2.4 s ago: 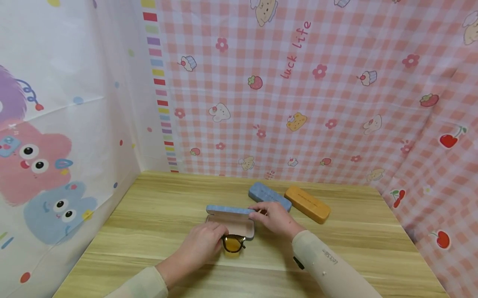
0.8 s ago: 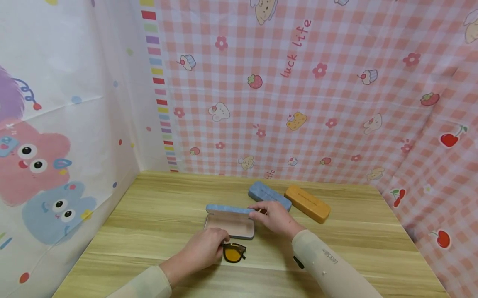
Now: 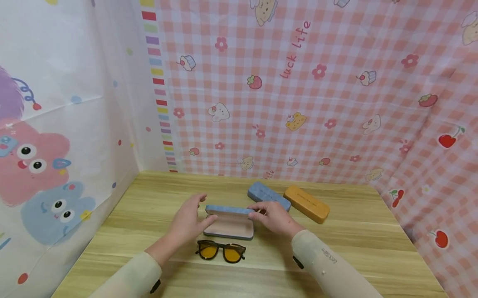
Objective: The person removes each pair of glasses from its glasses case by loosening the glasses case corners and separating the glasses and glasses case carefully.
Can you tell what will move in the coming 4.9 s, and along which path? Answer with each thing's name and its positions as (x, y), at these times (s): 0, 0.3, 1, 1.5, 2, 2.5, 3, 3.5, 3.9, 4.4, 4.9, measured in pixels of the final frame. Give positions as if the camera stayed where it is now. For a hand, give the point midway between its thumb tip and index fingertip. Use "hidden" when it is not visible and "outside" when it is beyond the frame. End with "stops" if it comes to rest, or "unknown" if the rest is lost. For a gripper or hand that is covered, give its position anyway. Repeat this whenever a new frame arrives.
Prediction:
left hand: (212, 203) (211, 207) (213, 213) (214, 214) stops
right hand: (246, 209) (246, 209) (246, 210) (246, 209) (242, 207) (237, 208) (237, 210) (238, 210) (237, 211) (236, 215) (236, 219)

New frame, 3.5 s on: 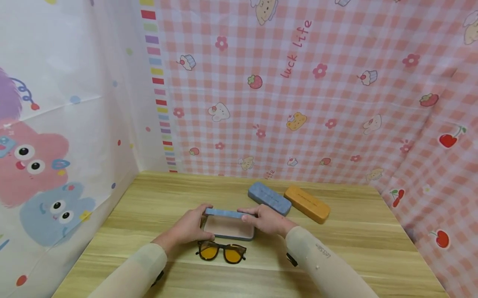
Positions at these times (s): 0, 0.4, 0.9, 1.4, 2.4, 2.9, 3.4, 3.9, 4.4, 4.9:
blue glasses case: (229, 223) (228, 224) (229, 224) (229, 225) (228, 225) (228, 225) (229, 225) (227, 224) (217, 207) (209, 203)
left hand: (215, 217) (214, 216) (215, 217) (215, 218) (215, 219) (215, 220) (215, 221) (213, 219) (205, 203) (197, 199)
right hand: (238, 210) (238, 211) (237, 215) (237, 219) (236, 224) (236, 226) (237, 226) (236, 224) (227, 207) (220, 203)

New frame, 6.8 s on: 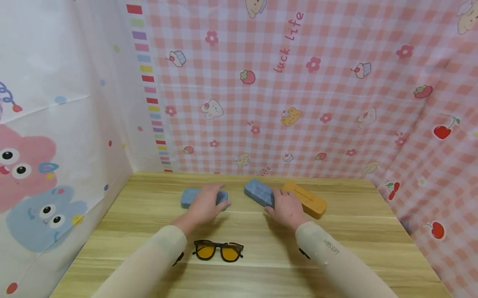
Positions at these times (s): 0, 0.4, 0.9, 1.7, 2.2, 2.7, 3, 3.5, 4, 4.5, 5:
blue glasses case: (264, 195) (264, 195) (263, 197) (262, 198) (257, 204) (244, 216) (243, 220) stops
left hand: (227, 190) (243, 182) (244, 189) (245, 192) (233, 196) (221, 210) (221, 216) (227, 214) stops
right hand: (266, 196) (271, 199) (272, 199) (272, 200) (269, 204) (256, 215) (255, 219) stops

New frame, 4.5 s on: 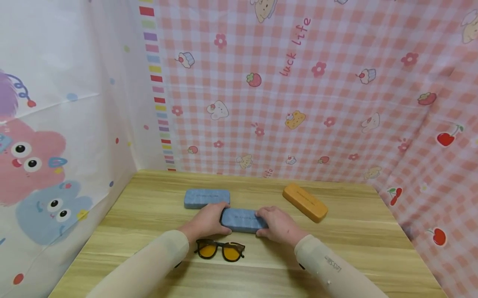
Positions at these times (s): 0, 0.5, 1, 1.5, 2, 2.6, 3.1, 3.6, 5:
right hand: (254, 220) (254, 220) (254, 220) (254, 219) (254, 219) (254, 218) (254, 217) (254, 215) (254, 208)

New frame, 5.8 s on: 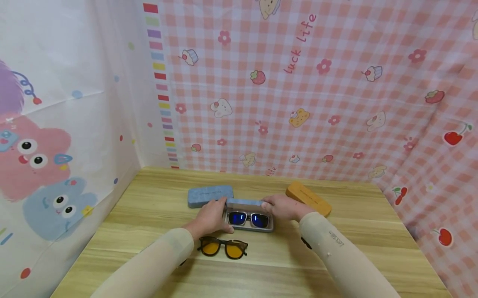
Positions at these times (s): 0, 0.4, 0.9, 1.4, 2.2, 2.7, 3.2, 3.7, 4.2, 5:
clear-framed sunglasses with blue lenses: (249, 219) (249, 219) (249, 219) (249, 219) (249, 219) (250, 219) (250, 218) (251, 219) (252, 220) (269, 236)
left hand: (231, 211) (230, 211) (230, 209) (230, 208) (229, 210) (244, 215) (241, 212) (244, 211) (247, 214) (262, 228)

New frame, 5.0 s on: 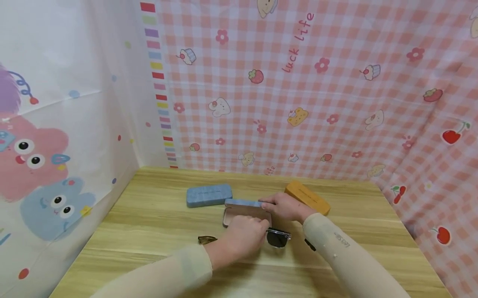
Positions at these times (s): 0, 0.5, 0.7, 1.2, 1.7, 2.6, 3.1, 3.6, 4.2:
clear-framed sunglasses with blue lenses: (268, 235) (287, 260) (287, 257) (283, 256) (276, 255) stops
left hand: (260, 227) (278, 250) (277, 250) (274, 249) (270, 229) (230, 207) (232, 210) stops

